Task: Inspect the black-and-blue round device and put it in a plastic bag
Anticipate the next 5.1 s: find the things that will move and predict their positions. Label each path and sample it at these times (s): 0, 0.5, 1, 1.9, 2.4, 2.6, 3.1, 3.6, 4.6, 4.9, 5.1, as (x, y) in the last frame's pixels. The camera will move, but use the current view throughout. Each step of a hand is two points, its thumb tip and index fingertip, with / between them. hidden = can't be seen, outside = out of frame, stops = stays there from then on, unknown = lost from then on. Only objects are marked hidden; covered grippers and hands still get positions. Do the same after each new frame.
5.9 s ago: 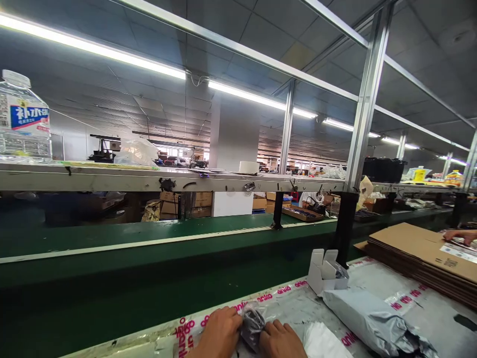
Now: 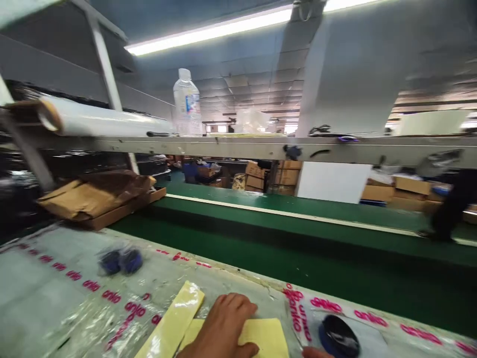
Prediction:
black-and-blue round device: (339, 337) (339, 337) (339, 337) (339, 337) (339, 337) (339, 337) (339, 337) (336, 328) (338, 334) (329, 324) (324, 318)
yellow sticker sheet: (171, 323) (182, 332) (234, 335) (247, 350) (252, 352) (242, 357) (246, 315) stops
tiny sticker: hidden hidden hidden hidden hidden (289, 306) hidden hidden (349, 334) (343, 330) (335, 325)
left hand: (242, 351)/(253, 310) (189, 303)/(192, 281) (243, 307)/(238, 310) (261, 317)/(258, 320) (262, 311)/(258, 321) (255, 314)/(254, 323) (275, 318)/(283, 301) outside/(328, 320) outside/(341, 323) (334, 346)/(335, 312) (314, 335)/(334, 307)

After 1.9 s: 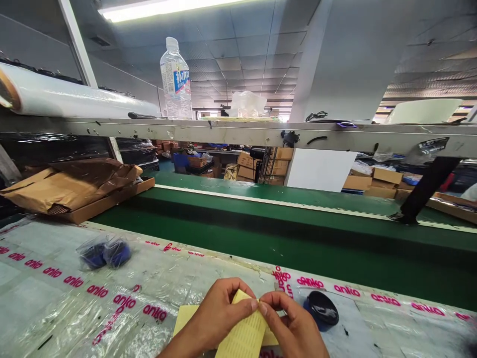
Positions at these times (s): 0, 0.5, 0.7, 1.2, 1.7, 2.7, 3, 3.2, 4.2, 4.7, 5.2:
black-and-blue round device: (321, 309) (321, 309) (321, 309) (321, 309) (323, 306) (325, 311) (317, 303) (313, 298) (317, 290) (315, 294) (311, 293)
yellow sticker sheet: (243, 333) (248, 335) (238, 340) (241, 298) stops
tiny sticker: hidden hidden (283, 289) hidden hidden (335, 311) (330, 308) (323, 304) (330, 295) (325, 301) (317, 299)
left hand: (256, 302)/(253, 304) (257, 297)/(253, 305) (250, 299)/(249, 306) (268, 301)/(276, 285) (337, 344)/(316, 299) (329, 338)/(327, 302) (321, 321)/(323, 292) (304, 313)/(322, 288) (324, 316)/(320, 277) (325, 321)/(316, 281) (314, 316)/(319, 284)
right hand: (260, 300)/(257, 312) (265, 301)/(261, 311) (290, 301)/(285, 303) (334, 294)/(331, 302) (340, 292)/(326, 289) (346, 298)/(332, 310) (348, 299)/(329, 305) (344, 299)/(328, 306) (347, 299)/(334, 299) (334, 297)/(318, 288) (330, 296)/(315, 288)

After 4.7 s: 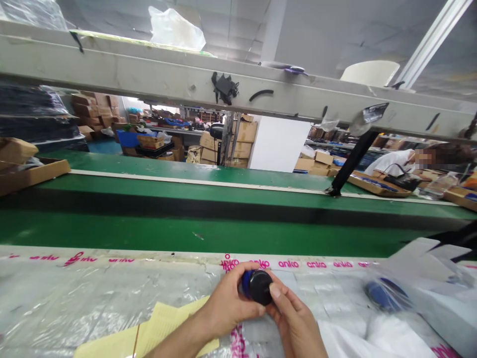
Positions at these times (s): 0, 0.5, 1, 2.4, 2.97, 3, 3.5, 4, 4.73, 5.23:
tiny sticker: (267, 289) (259, 289) (256, 288) (257, 289) (257, 288) (257, 288) hidden hidden hidden hidden
left hand: (264, 316)/(260, 270) (254, 312)/(262, 274) (256, 313)/(262, 273) (254, 312)/(260, 271) (253, 311)/(260, 271) (253, 311)/(260, 271) (256, 289)/(261, 271) (253, 288)/(258, 269) (256, 311)/(264, 271) (256, 307)/(262, 272)
right hand: (274, 286)/(263, 275) (271, 285)/(260, 275) (268, 288)/(259, 281) (272, 287)/(260, 284) (271, 289)/(260, 283) (271, 289)/(260, 283) (270, 289)/(260, 282) (279, 289)/(274, 278) (261, 283)/(263, 281) (260, 277)/(262, 277)

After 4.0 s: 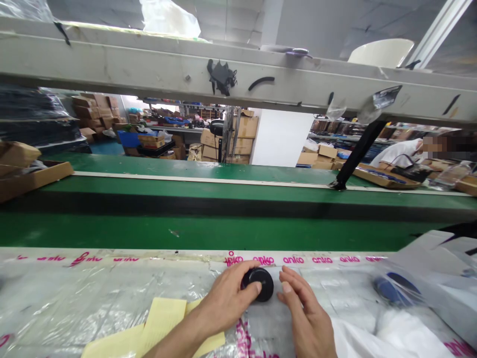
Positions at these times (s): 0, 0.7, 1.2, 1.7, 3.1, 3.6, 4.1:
left hand: (257, 284)/(261, 265) (260, 308)/(267, 267) (261, 303)/(265, 268) (258, 298)/(253, 257) (253, 305)/(258, 280) outside outside
right hand: (283, 285)/(278, 274) (265, 280)/(267, 277) (264, 274)/(266, 273) (269, 293)/(272, 266) unknown

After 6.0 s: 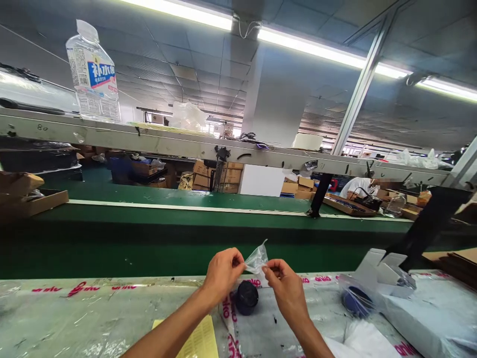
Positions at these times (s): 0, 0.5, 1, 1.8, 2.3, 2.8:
black-and-blue round device: (246, 296) (246, 296) (246, 296) (246, 299) (247, 297) (259, 296)
clear plastic bag: (256, 261) (253, 276) (253, 283) (255, 292) (249, 289) (260, 293)
left hand: (243, 265)/(242, 268) (230, 284)/(234, 285) (229, 294)/(234, 296) (233, 297)/(231, 301) (229, 302)/(230, 305) (246, 270)/(246, 275)
right hand: (264, 266)/(265, 270) (263, 289)/(260, 293) (263, 306)/(256, 300) (268, 318)/(258, 310) (264, 313)/(256, 314) (281, 277)/(279, 287)

